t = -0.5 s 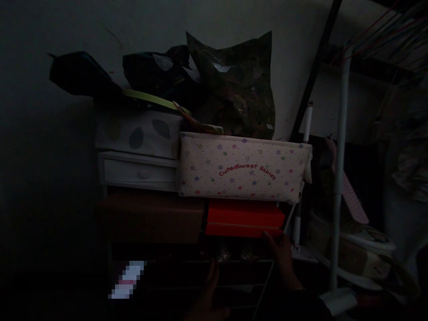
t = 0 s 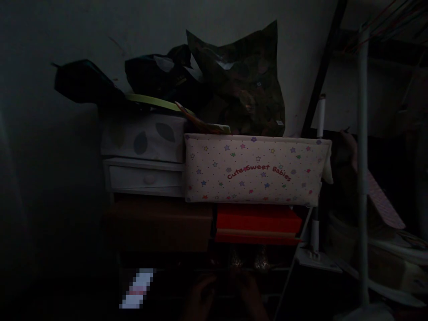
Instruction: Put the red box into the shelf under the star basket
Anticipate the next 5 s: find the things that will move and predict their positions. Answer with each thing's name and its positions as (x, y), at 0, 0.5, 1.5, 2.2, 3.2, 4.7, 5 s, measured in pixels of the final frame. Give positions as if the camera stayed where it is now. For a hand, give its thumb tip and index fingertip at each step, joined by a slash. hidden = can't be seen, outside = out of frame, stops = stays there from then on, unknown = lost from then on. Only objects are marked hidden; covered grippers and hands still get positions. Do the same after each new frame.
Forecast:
left hand: (211, 289)/(216, 276) (205, 269)/(208, 253) (211, 272)/(209, 248) (210, 272)/(213, 253) unknown

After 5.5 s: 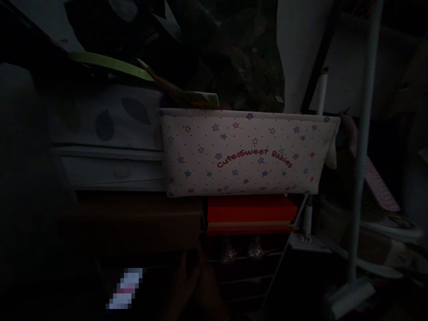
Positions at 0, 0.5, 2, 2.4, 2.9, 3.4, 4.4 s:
glittery shoe: (228, 251) hidden (233, 243) (227, 243) stops
left hand: (195, 260)/(187, 248) (199, 264)/(196, 251) (231, 270)/(226, 247) (227, 268)/(221, 245) (227, 269)/(221, 245) (228, 272)/(223, 246) (230, 276)/(223, 247)
right hand: (198, 261)/(197, 241) (230, 260)/(227, 236) (231, 243)/(235, 232) (225, 241)/(229, 232) (225, 241)/(229, 231) (225, 243)/(230, 230) (229, 245)/(232, 233)

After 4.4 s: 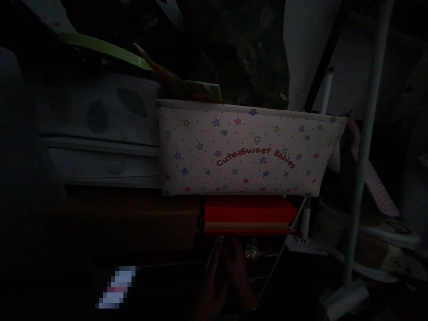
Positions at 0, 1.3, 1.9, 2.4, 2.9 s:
glittery shoe: (251, 249) (249, 243) (242, 243) (237, 243) hidden
left hand: (225, 277)/(219, 248) (246, 271)/(249, 251) (246, 279)/(240, 246) (241, 280)/(234, 246) (241, 276)/(232, 243)
right hand: (226, 246)/(229, 234) (246, 241)/(247, 236) (244, 237)/(246, 235) (241, 237)/(242, 235) (237, 238)/(237, 234)

